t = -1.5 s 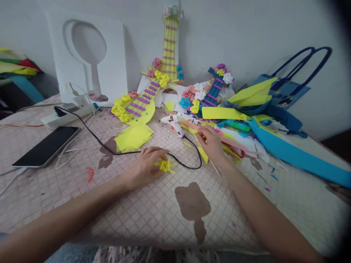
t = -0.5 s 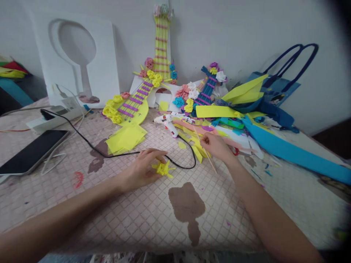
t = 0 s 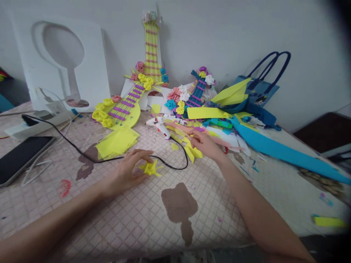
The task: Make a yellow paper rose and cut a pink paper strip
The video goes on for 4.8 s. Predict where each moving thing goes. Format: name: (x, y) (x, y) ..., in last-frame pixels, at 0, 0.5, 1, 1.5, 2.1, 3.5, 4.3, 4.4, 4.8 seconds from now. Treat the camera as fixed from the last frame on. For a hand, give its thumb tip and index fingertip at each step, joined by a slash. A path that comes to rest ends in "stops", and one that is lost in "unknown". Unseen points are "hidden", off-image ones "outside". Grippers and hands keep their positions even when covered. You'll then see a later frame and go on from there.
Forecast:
long blue paper sheet: (280, 150) (280, 150) (280, 150) (295, 141) hidden (298, 138) (300, 140) (300, 140) (294, 143)
left hand: (147, 173)/(152, 153) (147, 172)/(154, 155) (148, 168)/(152, 153) (148, 167)/(152, 151) stops
right hand: (189, 139)/(187, 139) (190, 141)/(186, 140) (235, 127)/(233, 130) (242, 126)/(240, 125) unknown

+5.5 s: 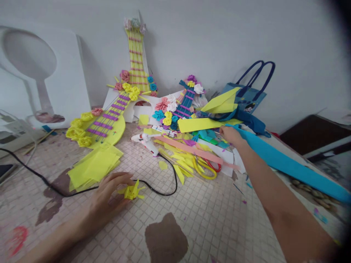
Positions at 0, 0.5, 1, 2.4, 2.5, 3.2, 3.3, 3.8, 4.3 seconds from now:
yellow paper rose: (132, 192) (132, 193) (131, 195) (130, 198) (130, 197) (129, 198) (129, 201) stops
wooden skewer: hidden (227, 134) (216, 134) (231, 138) (225, 139) (184, 144) (183, 148) (181, 156) (192, 151)
small blue paper scrap: hidden (202, 135) (177, 154) (171, 168) stops
left hand: (129, 194)/(132, 180) (130, 196)/(133, 178) (127, 200)/(130, 180) (126, 202)/(131, 183) (127, 201)/(132, 183) (126, 203)/(133, 186) stops
right hand: (219, 133)/(218, 133) (245, 134)/(241, 135) (256, 117)/(251, 121) (204, 135)/(204, 134) (207, 123)/(204, 126) (189, 137)/(185, 143) (189, 140)/(185, 146) (184, 153)/(182, 156) (192, 148)/(186, 151)

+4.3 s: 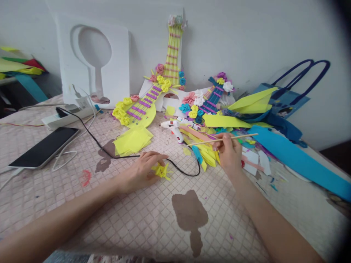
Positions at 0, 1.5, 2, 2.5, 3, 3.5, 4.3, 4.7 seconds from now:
yellow paper rose: (161, 171) (165, 176) (165, 176) stops
wooden skewer: (222, 139) (176, 178) (176, 180) hidden hidden hidden (179, 175) (178, 176)
left hand: (157, 173)/(168, 159) (164, 180)/(172, 163) (166, 186)/(170, 164) (162, 177)/(171, 164) (160, 169)/(166, 158) (165, 183)/(168, 162) (164, 178)/(170, 164) (165, 176)/(170, 164)
right hand: (222, 136)/(215, 139) (175, 182)/(174, 178) (174, 180)/(175, 181) (196, 154)/(195, 155) (201, 150)/(201, 151) (196, 157)/(191, 155) (178, 178)/(179, 182) (177, 179)/(176, 182)

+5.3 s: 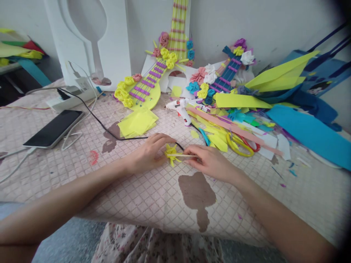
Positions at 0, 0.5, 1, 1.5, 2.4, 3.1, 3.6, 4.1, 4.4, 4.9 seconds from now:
yellow paper rose: (172, 154) (171, 154) (176, 151) stops
wooden skewer: (188, 156) (179, 160) (181, 158) (181, 158) (182, 158) (183, 158) (182, 159) (189, 159) (215, 159) (217, 162)
left hand: (168, 156)/(177, 143) (177, 166)/(179, 143) (167, 156)/(178, 142) (173, 162)/(177, 147) (173, 159)/(175, 156) (171, 158)/(175, 158) stops
right hand: (187, 162)/(185, 158) (181, 163)/(180, 164) (180, 162)/(184, 166) (187, 159)/(189, 160) (187, 159)/(188, 160) (187, 159)/(188, 161) (186, 161)/(187, 162) (186, 162)/(187, 159) (179, 163)/(181, 159) (180, 160)/(179, 160)

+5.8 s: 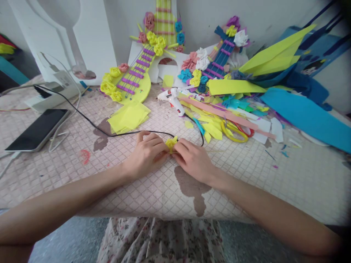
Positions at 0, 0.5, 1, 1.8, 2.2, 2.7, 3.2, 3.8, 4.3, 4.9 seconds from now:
yellow paper rose: (172, 143) (172, 143) (172, 143) (172, 146) (172, 146) (172, 147) (172, 146) (171, 149) (162, 149) (159, 149)
wooden skewer: (212, 151) (212, 154) (214, 156) (214, 157) (214, 156) (215, 158) (184, 151) hidden hidden hidden
white hot glue gun: (171, 99) (171, 99) (171, 99) (171, 99) (171, 99) (171, 99) (171, 99) (171, 99) (171, 99) (171, 91)
left hand: (168, 153)/(168, 154) (167, 151)/(170, 154) (169, 151)/(169, 154) (168, 150)/(169, 153) (170, 151)/(168, 153) (170, 151)/(168, 153) (168, 150)/(168, 152) (166, 151)/(166, 153) (154, 150)/(156, 153) (150, 150)/(154, 154)
right hand: (174, 154)/(174, 154) (174, 153)/(173, 154) (174, 154)/(173, 155) (174, 154)/(175, 156) (175, 154)/(175, 156) (175, 154)/(177, 157) (183, 155)/(185, 154) (214, 129)/(215, 131) (209, 120)/(208, 121) (170, 102)/(173, 103)

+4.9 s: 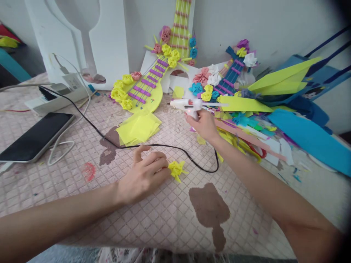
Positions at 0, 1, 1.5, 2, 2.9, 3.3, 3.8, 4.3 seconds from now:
white hot glue gun: (188, 106) (215, 180) (213, 182) (211, 182) (218, 178) (223, 168) (223, 163) (220, 146)
left hand: (167, 170)/(169, 174) (167, 168)/(171, 173) (168, 170)/(172, 174) (168, 170)/(171, 175) (172, 171)/(173, 172) (175, 172)/(172, 171) (175, 170)/(176, 160) (175, 171)/(178, 157)
right hand: (186, 117)/(187, 117) (214, 183)/(211, 181) (211, 185)/(210, 185) (210, 182)/(215, 186) (216, 183)/(211, 181) (218, 177)/(216, 172) (218, 171)/(222, 170) (215, 156)/(217, 156)

